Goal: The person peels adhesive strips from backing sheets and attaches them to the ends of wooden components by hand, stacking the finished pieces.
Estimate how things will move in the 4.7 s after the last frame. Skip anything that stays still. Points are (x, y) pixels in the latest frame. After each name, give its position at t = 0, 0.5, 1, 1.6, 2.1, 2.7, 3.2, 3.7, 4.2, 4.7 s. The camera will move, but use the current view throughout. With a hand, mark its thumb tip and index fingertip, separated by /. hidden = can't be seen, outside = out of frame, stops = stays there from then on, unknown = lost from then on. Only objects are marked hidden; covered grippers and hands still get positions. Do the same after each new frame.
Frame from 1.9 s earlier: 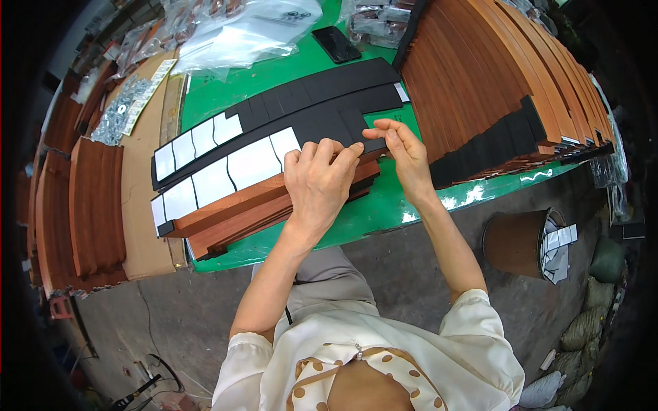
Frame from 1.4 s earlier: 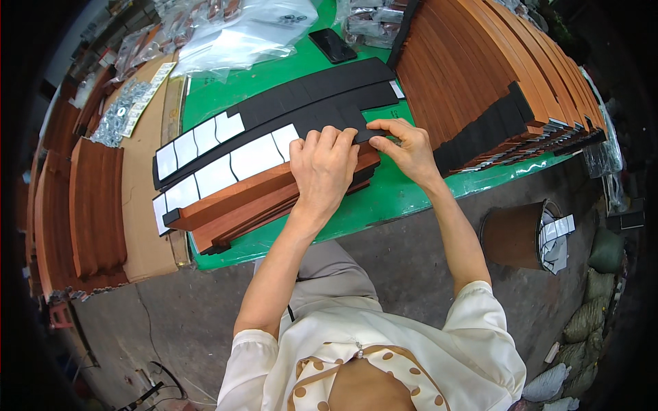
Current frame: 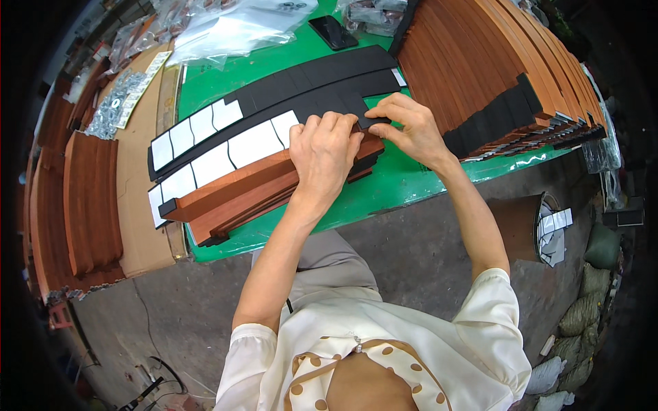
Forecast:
tapered wooden leg: (73, 200) (73, 200) (73, 200) (73, 200) (73, 200) (73, 200) (70, 199) (140, 139) (254, 170) (253, 179)
left hand: (357, 136)/(351, 122) (355, 137)/(350, 123) (356, 137)/(351, 123) (183, 207)/(167, 191) (191, 235)/(187, 226) (183, 241)/(163, 225) (83, 223)/(69, 219) (147, 221)/(163, 191) (156, 239)/(146, 218) (193, 231)/(184, 214)
right hand: (373, 133)/(371, 117) (362, 164)/(380, 135) (371, 153)/(378, 138) (391, 112)/(381, 111) (404, 137)/(407, 115) (423, 137)/(421, 124) (412, 125)/(407, 123) (224, 148)/(220, 112) (308, 158)/(286, 141) (303, 168)/(278, 143)

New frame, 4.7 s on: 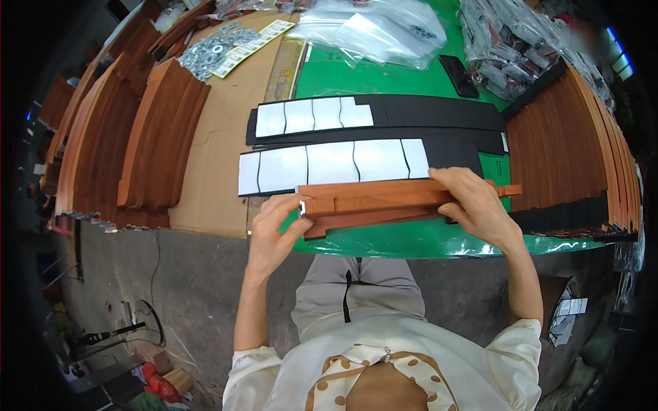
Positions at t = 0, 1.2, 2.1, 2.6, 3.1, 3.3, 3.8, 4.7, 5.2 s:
tapered wooden leg: (401, 196) (387, 205) (387, 205) (406, 200) (403, 201) (403, 200) (403, 201) (422, 196) (409, 195)
small black foam pad: hidden (366, 88) (324, 194) (332, 199) (328, 199) (327, 199) (328, 202) (324, 206) (321, 207)
left hand: (304, 219)/(300, 198) (356, 149)/(358, 139) (313, 210)/(306, 172) (319, 212)/(312, 192) (320, 211)/(313, 194) (319, 211)/(312, 193) (320, 212)/(313, 193) (306, 214)/(311, 202) (307, 214)/(310, 202)
right hand: (443, 203)/(436, 174) (371, 90)/(373, 92) (345, 198)/(337, 181) (347, 208)/(343, 192) (343, 207)/(338, 192) (343, 207)/(338, 191) (345, 207)/(342, 188) (346, 199)/(343, 195) (367, 230)/(384, 228)

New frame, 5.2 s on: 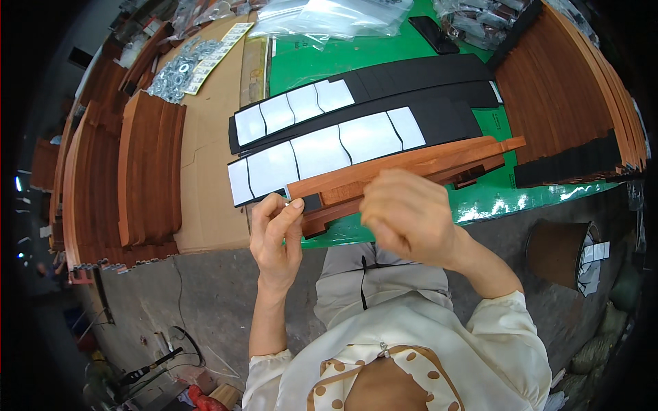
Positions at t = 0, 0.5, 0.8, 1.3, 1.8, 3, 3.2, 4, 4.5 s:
tapered wooden leg: (403, 170) (411, 167) (408, 167) (414, 167) (423, 167) (407, 175) stops
left hand: (300, 212)/(298, 201) (299, 214)/(298, 203) (299, 213)/(297, 203) (298, 212)/(297, 201) (292, 208)/(293, 197) (335, 163)/(344, 150) (347, 175)/(359, 164) (345, 176)/(356, 164) (313, 139)/(322, 127)
right hand: (361, 218)/(379, 213) (333, 195)/(322, 186) (333, 191)/(332, 186) (343, 206)/(335, 189) (327, 208)/(319, 194) (439, 132)/(426, 136) (438, 146)/(424, 150) (440, 140)/(435, 136) (480, 63)/(477, 63)

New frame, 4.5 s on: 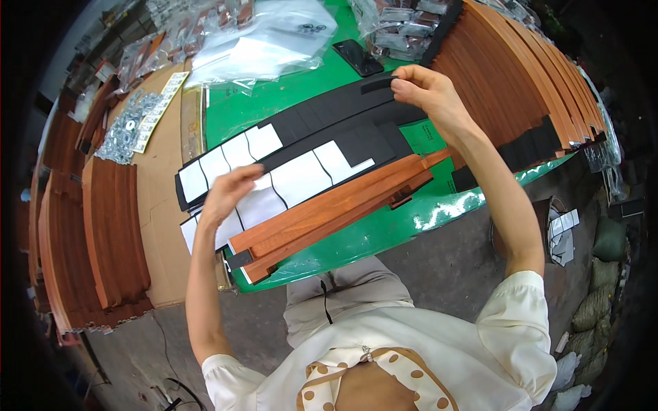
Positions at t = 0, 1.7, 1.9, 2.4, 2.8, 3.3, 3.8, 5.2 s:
black foam strip: (377, 84) (447, 168) (433, 159) stops
left hand: (251, 186)/(257, 173) (424, 193)/(419, 160) (416, 174)/(412, 157) stops
right hand: (394, 87)/(393, 86) (454, 178)/(455, 163) (444, 163)/(441, 149) (439, 162)/(435, 151) (439, 162)/(434, 151) (444, 156)/(439, 145) stops

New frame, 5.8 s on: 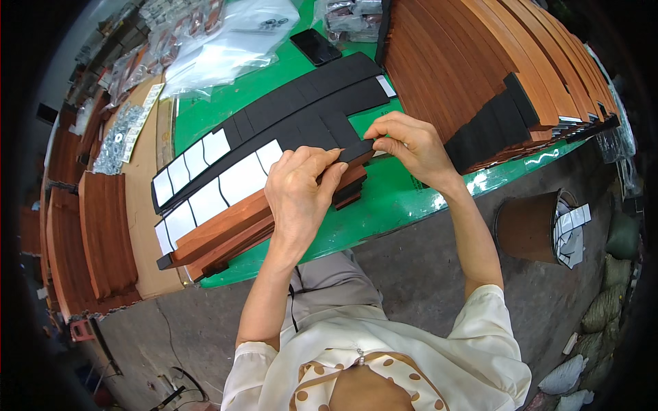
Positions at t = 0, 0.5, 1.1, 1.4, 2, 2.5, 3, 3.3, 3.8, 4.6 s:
tapered wooden leg: (259, 209) (261, 205) (255, 209) (275, 196) (252, 210) (249, 221) (249, 221) (249, 221) (249, 221) hidden
tapered wooden leg: (84, 234) (84, 234) (84, 234) (84, 234) (84, 234) (84, 234) (84, 220) (119, 193) (225, 224) (228, 228)
small black foam pad: (164, 261) (165, 257) (185, 243) (196, 231) hidden hidden hidden hidden hidden hidden
black foam strip: (356, 150) (361, 147) (368, 145) (380, 137) hidden hidden hidden hidden hidden hidden
left hand: (340, 168)/(332, 155) (340, 167)/(344, 151) (357, 198)/(350, 171) (169, 278)/(159, 266) (201, 275)/(185, 262) (119, 262)/(102, 256) (97, 241)/(83, 239) (147, 266)/(139, 228) (168, 270)/(155, 249) (185, 198)/(184, 184)
right hand: (373, 145)/(372, 135) (368, 144)/(363, 130) (393, 118)/(379, 109) (386, 118)/(378, 124) (392, 147)/(391, 131) (434, 130)/(431, 118) (393, 127)/(385, 117) (162, 217)/(162, 168) (276, 209)/(259, 192) (231, 128)/(228, 125)

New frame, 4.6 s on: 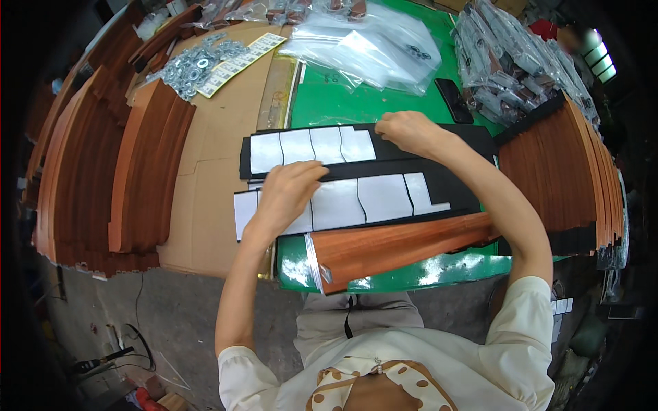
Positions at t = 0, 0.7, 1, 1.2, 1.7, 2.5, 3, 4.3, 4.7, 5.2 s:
tapered wooden leg: (403, 247) (403, 247) (403, 247) (403, 247) (403, 247) (403, 247) (403, 247) (420, 246) stops
small black foam pad: (364, 127) (362, 122) (349, 114) (338, 137) (346, 258) (375, 278) hidden (353, 258) stops
left hand: (316, 186)/(321, 170) (343, 189)/(344, 174) (326, 145)/(326, 136) (328, 131)/(327, 129) (335, 265)/(330, 256) (358, 295)/(354, 270) (367, 316)/(363, 306) (340, 268)/(330, 249) (339, 268)/(330, 250) (334, 266)/(339, 255)
right hand: (386, 140)/(382, 134) (369, 122)/(370, 122) (360, 112)/(357, 113) (346, 135)/(342, 129) (363, 272)/(343, 244) (395, 269)/(389, 264) (392, 289)/(387, 297) (368, 267)/(360, 254) (367, 268)/(359, 255) (371, 271)/(361, 253)

